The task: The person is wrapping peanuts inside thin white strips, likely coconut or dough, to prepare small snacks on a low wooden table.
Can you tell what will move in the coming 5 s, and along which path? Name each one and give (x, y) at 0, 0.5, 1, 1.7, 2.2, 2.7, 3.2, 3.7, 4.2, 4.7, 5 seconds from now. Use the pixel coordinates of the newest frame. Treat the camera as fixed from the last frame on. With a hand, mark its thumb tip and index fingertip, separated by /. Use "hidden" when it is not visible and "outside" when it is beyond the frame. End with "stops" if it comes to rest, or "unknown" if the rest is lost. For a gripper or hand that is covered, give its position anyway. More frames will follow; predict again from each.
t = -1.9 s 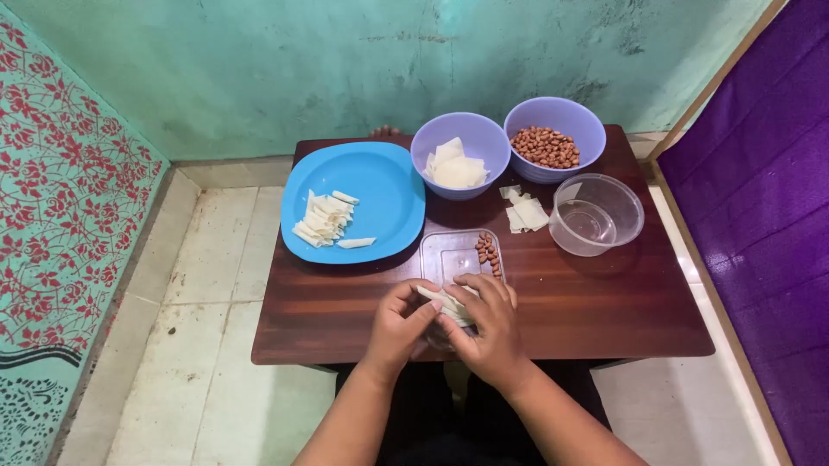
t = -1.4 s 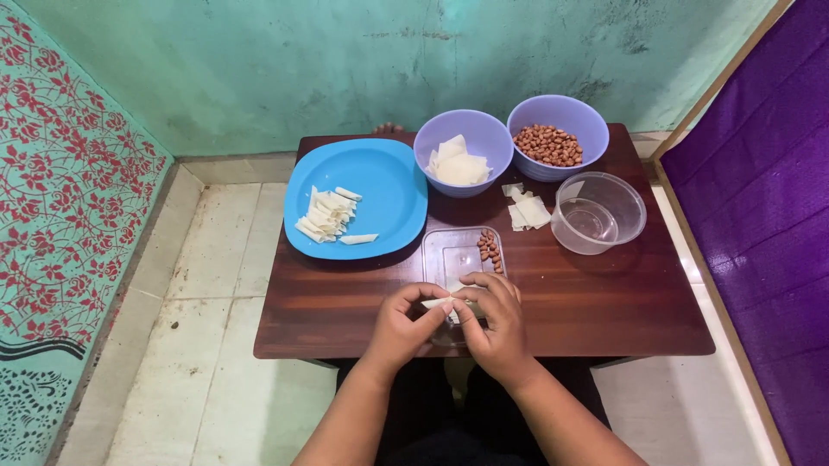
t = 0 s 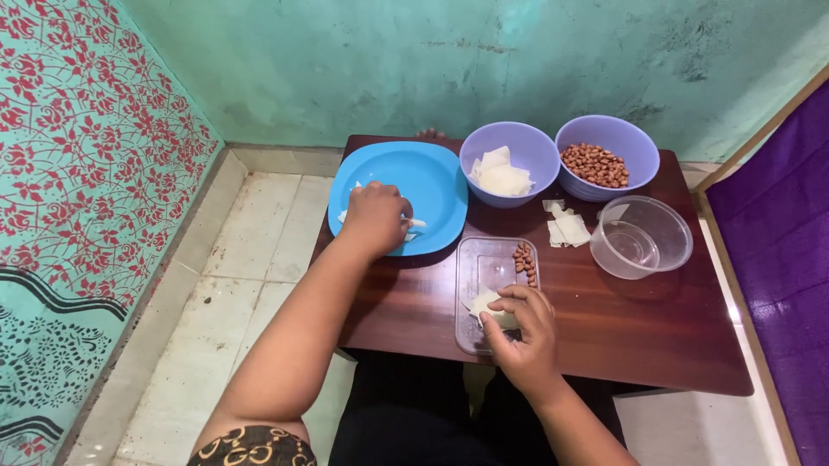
thin white wrapper sheet: hidden hidden hidden hidden hidden hidden (488, 311) (495, 310) (496, 307) (487, 288) (481, 295)
left hand: (408, 221)/(408, 219) (394, 221)/(401, 228) (390, 216)/(403, 221) (477, 311)/(470, 289) (480, 316)/(474, 296) (473, 309)/(467, 309) (480, 319)/(474, 321) (480, 321)/(474, 322) (489, 328)/(484, 299) (493, 305)/(489, 300) (483, 305)/(484, 298)
right hand: (485, 316)/(491, 309) (485, 317)/(490, 309) (491, 314)/(493, 308) (524, 301)/(530, 291) (502, 312)/(507, 307) (493, 317)/(503, 287) (492, 323)/(492, 301) (507, 325)/(512, 318) (533, 306)/(534, 297) (544, 283)/(541, 270) (539, 291)/(540, 286)

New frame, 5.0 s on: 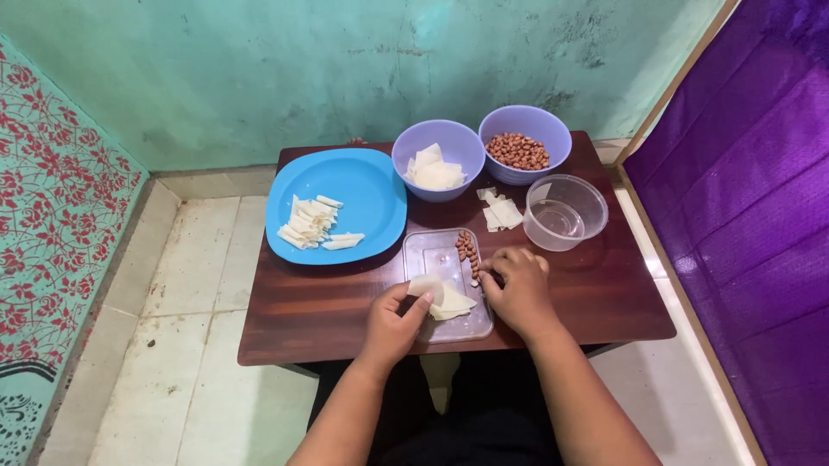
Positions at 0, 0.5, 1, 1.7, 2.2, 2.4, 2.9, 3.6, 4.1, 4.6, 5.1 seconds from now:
left hand: (429, 296)/(430, 289) (431, 303)/(432, 293) (432, 302)/(432, 294) (422, 291)/(431, 297) (424, 297)/(427, 297) (431, 296)/(434, 297) (438, 313)/(431, 299) (437, 311)/(431, 295) (433, 299)/(432, 302) stops
right hand: (482, 276)/(482, 271) (475, 290)/(475, 283) (479, 282)/(479, 276) (440, 309)/(436, 305) (441, 312)/(436, 306) (441, 312)/(435, 310) (440, 308)/(438, 304) stops

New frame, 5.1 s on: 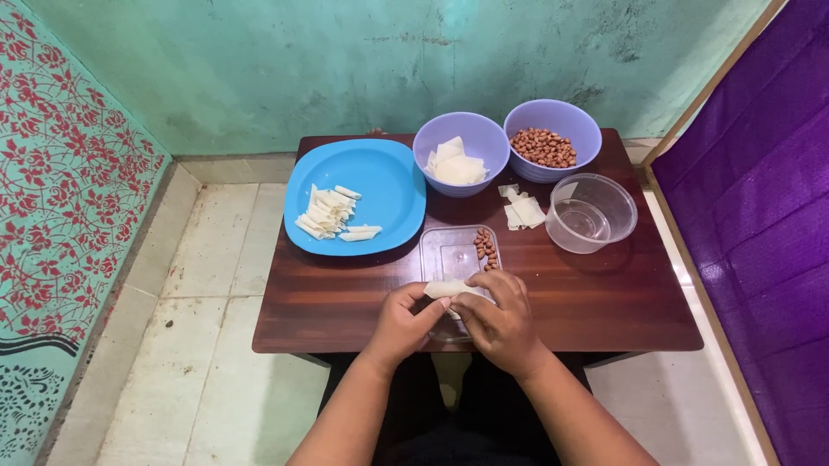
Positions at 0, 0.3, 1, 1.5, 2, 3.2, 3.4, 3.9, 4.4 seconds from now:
right hand: (457, 305)/(457, 303) (456, 303)/(464, 297) (462, 300)/(464, 296) (459, 309)/(457, 300) (457, 310)/(460, 300) (465, 303)/(462, 270) (465, 302)/(469, 274) (458, 309)/(468, 281) (460, 305)/(466, 280)

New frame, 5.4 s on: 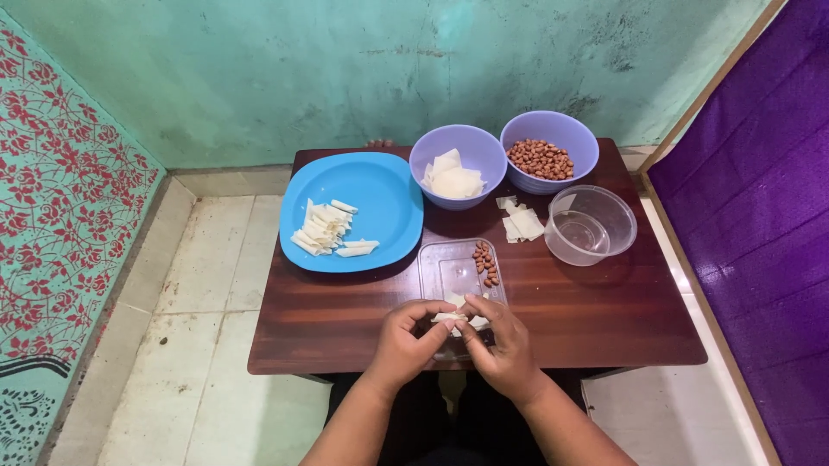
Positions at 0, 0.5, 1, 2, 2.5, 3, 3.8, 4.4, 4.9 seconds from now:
thin white wrapper sheet: (449, 318) (457, 315) (458, 308) (462, 317) (451, 322) (441, 309) (366, 234) (358, 241) (358, 240)
left hand: (454, 322)/(457, 310) (454, 324)/(456, 307) (448, 318)/(450, 298) (454, 322)/(452, 315) (455, 319)/(452, 315) (444, 316)/(442, 297) (381, 303)/(382, 286) stops
right hand: (460, 325)/(468, 299) (463, 323)/(475, 290) (460, 326)/(472, 291) (461, 326)/(456, 304) (459, 329)/(446, 304) (449, 314)/(439, 270) (375, 235)/(369, 234) (368, 237)/(362, 241) (365, 234)/(359, 237)

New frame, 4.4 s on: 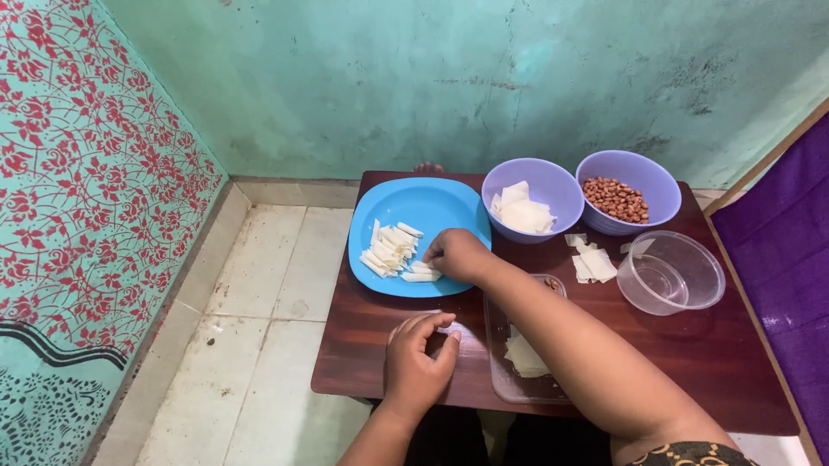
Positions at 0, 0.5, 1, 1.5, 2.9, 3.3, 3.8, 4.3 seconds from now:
thin white wrapper sheet: (422, 265) (422, 264) (423, 265) (431, 255) (555, 338) (560, 336) (566, 337) (548, 335)
left hand: (454, 336)/(455, 320) (455, 336)/(454, 321) (455, 336)/(455, 321) (457, 337)/(458, 322) (546, 343)/(541, 334) (556, 359)/(558, 349) (550, 358)/(550, 345) (538, 355)/(549, 341)
right hand: (433, 263)/(426, 266) (431, 259)/(423, 262) (427, 264)/(425, 263) (433, 251)/(432, 253) (557, 349)/(558, 332) (564, 333)/(562, 324) (561, 333)/(573, 331) (561, 353)/(563, 351)

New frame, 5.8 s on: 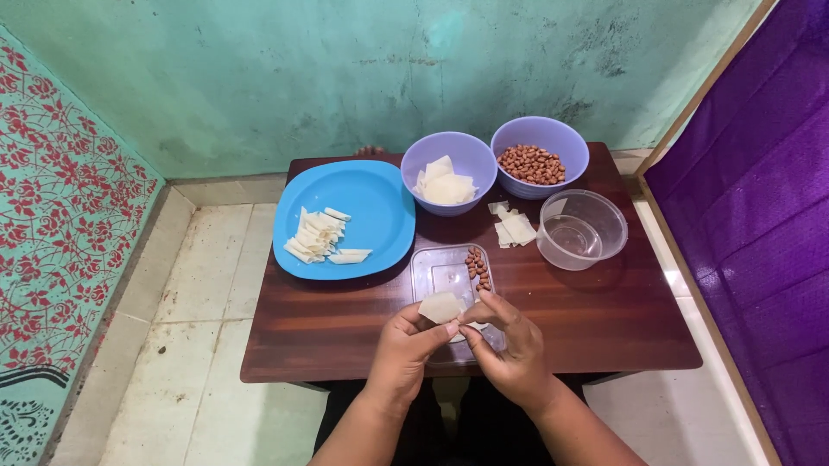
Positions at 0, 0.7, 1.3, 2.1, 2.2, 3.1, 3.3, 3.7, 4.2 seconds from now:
left hand: (456, 326)/(452, 303) (456, 324)/(453, 304) (455, 323)/(453, 301) (444, 313)/(450, 287) (445, 313)/(449, 287) (457, 339)/(456, 315) (453, 326)/(454, 313) (449, 320)/(452, 325) (457, 335)/(460, 327)
right hand: (465, 329)/(482, 293) (465, 330)/(481, 291) (461, 335)/(463, 313) (461, 330)/(453, 313) (461, 330)/(457, 315) (458, 321)/(472, 278) (468, 318)/(475, 283) (459, 338)/(465, 303) (462, 339)/(463, 313)

